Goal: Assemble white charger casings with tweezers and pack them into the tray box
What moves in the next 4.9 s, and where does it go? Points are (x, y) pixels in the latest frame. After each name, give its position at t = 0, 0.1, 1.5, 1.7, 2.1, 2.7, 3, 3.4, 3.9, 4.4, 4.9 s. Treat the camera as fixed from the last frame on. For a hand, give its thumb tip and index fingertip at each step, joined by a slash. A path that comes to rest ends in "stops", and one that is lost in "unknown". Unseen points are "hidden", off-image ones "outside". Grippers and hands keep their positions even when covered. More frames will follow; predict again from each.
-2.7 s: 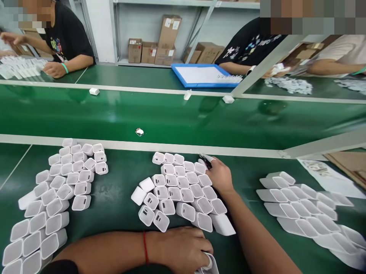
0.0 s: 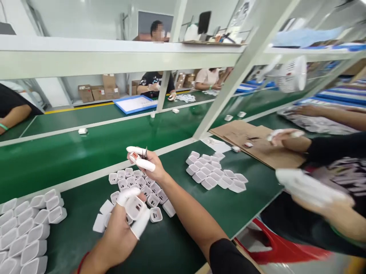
black metal tweezers: (145, 155) (144, 164) (135, 172) (144, 166) (141, 179) (140, 181) (136, 184) (133, 187) (132, 191) (133, 193) (133, 199)
white charger casing: (135, 208) (116, 194) (110, 182) (113, 181) (112, 185) (111, 189) (112, 190) stops
charger circuit board module: (134, 158) (134, 166) (97, 172) (117, 168) (127, 185) (132, 185) (127, 189) (127, 191) (127, 191) (127, 191) (128, 194)
left hand: (142, 214)/(138, 194) (125, 195)/(121, 182) (113, 184)/(113, 170) (120, 189)/(110, 169) (120, 191)/(113, 175) (120, 194)/(116, 173) (122, 192)/(117, 175) (119, 190)/(118, 174) stops
right hand: (134, 162)/(126, 152) (133, 173)/(126, 157) (122, 178)/(120, 164) (128, 172)/(126, 156) (123, 188)/(121, 169) (122, 191)/(119, 172) (119, 195)/(114, 177) (119, 197)/(112, 180) (118, 197)/(110, 181) (119, 196)/(112, 183) (123, 191)/(114, 185)

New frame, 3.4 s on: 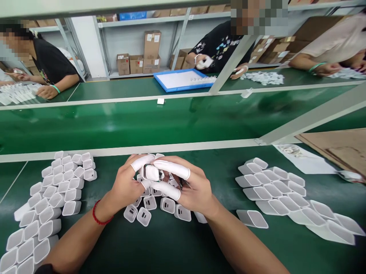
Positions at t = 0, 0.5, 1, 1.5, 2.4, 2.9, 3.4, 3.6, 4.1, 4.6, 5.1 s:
black metal tweezers: (180, 183) (177, 187) (177, 189) (175, 195) (170, 180) (167, 174) (168, 173) (169, 173) (168, 170) (166, 162) (207, 164)
white charger casing: (146, 172) (146, 172) (147, 172) (147, 174) (149, 177) (152, 180) (152, 177) (154, 178) (154, 175) (148, 165) (142, 159)
charger circuit board module: (152, 173) (150, 173) (151, 173) (151, 175) (150, 176) (153, 179) (153, 175) (154, 176) (155, 174) (148, 164) (142, 158)
left hand: (152, 175)/(156, 158) (152, 175)/(156, 157) (150, 173)/(156, 159) (149, 173)/(158, 160) (155, 175)/(160, 162) (158, 179)/(163, 163) (159, 182)/(162, 162) (160, 182)/(163, 162) (158, 180)/(160, 161) (155, 173)/(151, 154) (142, 160)/(145, 145)
right hand: (154, 185)/(155, 166) (154, 185)/(151, 166) (154, 183)/(152, 168) (160, 180)/(153, 171) (144, 180)/(143, 160) (144, 184)/(144, 160) (145, 179)/(147, 161) (146, 178)/(146, 159) (145, 174)/(146, 158) (149, 164)/(146, 155) (209, 146)/(181, 156)

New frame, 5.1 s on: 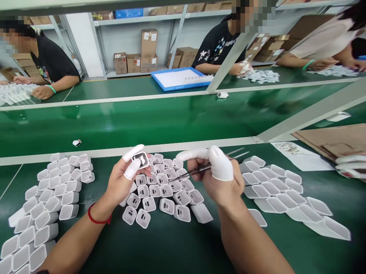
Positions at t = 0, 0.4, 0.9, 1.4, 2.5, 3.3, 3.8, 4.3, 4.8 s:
black metal tweezers: (207, 165) (199, 198) (170, 202) (174, 197) (177, 202) (166, 189) (213, 194) (218, 203) (174, 185)
white charger casing: (140, 161) (142, 160) (144, 163) (145, 162) (142, 160) (144, 162) (138, 159) (140, 160) (149, 166)
charger circuit board module: (140, 160) (142, 161) (145, 166) (145, 164) (142, 162) (144, 164) (137, 160) (139, 160) (148, 169)
left hand: (140, 162)/(143, 146) (141, 166)/(141, 147) (145, 172)/(148, 153) (142, 166)/(143, 148) (139, 163)/(137, 146) (143, 167)/(141, 149) (131, 159)/(135, 145) (134, 162)/(137, 145) (146, 173)/(144, 150)
right hand: (209, 147)/(180, 157) (176, 188)/(171, 176) (165, 192)/(150, 181) (165, 189)/(156, 180) (168, 192)/(162, 188) (159, 183)/(156, 188) (181, 180)/(185, 168) (189, 187)/(179, 176) (160, 181)/(148, 158)

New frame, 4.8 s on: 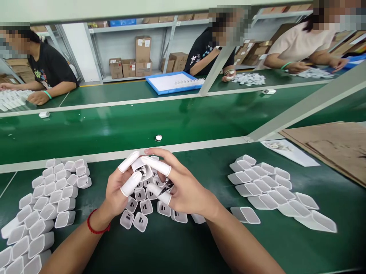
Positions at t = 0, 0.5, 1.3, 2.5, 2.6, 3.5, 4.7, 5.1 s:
black metal tweezers: (167, 186) (174, 162) (170, 152) (190, 135) (221, 140) (189, 208) (168, 181) (171, 181)
white charger casing: (142, 169) (151, 159) (146, 156) (164, 132) stops
white charger casing: hidden hidden hidden hidden hidden (174, 195) (145, 182) (146, 179)
left hand: (140, 176)/(138, 153) (150, 183)/(148, 162) (142, 178)/(144, 170) (148, 199)/(157, 199) (145, 201)/(154, 203) (163, 202)/(170, 178) (151, 186)/(145, 166) (155, 192)/(148, 158)
right hand: (154, 183)/(141, 160) (157, 155)/(155, 159) (149, 154)/(152, 152) (183, 135)/(184, 132) (213, 139)/(211, 138) (167, 206)/(168, 178) (150, 190)/(142, 171) (151, 191)/(146, 172)

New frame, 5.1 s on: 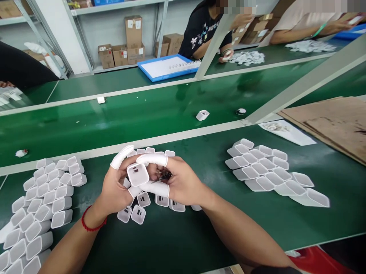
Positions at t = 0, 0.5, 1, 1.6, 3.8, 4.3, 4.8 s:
black metal tweezers: (164, 174) (156, 154) (161, 164) (154, 167) (121, 141) (102, 139) (111, 132)
white charger casing: (138, 174) (139, 162) (137, 161) (133, 165) hidden hidden (121, 230)
charger circuit board module: (22, 153) (22, 153) (22, 153) (22, 153) (22, 153) (19, 148) (16, 143)
left hand: (149, 186)/(138, 152) (144, 178)/(135, 151) (141, 174)/(135, 149) (147, 178)/(139, 155) unknown
right hand: (142, 187)/(137, 167) (144, 159)/(152, 171) (142, 170)/(144, 165) (139, 174)/(136, 154) (119, 143)/(119, 144) (100, 143)/(105, 139) (99, 141)/(102, 132)

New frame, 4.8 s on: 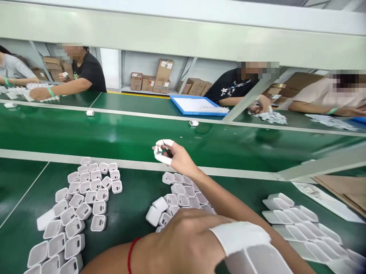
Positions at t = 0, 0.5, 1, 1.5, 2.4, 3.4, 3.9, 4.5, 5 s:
black metal tweezers: (168, 151) (244, 191) (248, 191) (252, 193) (262, 189) (251, 194) (269, 214) (263, 219) (246, 223)
white charger casing: (257, 260) (199, 185) (201, 183) (202, 191) (192, 192) (195, 187) (199, 191) (199, 193) (195, 192)
charger circuit board module: (158, 150) (287, 198) (284, 192) (291, 195) (298, 199) (272, 196) (285, 205) (272, 204) (255, 201)
left hand: outside/(287, 253) (217, 202)/(205, 178) (215, 198)/(206, 178) (211, 203)/(207, 180) (201, 198)/(199, 181) (205, 198)/(202, 177) (206, 201)/(210, 180) (202, 199)/(211, 180) (197, 198)/(209, 180)
right hand: (155, 155)/(156, 148) (216, 197)/(211, 173) (218, 193)/(213, 168) (220, 193)/(220, 174) (235, 192)/(215, 180) (223, 200)/(211, 178) (227, 205)/(236, 191) (221, 208)/(232, 192) (216, 205)/(217, 191)

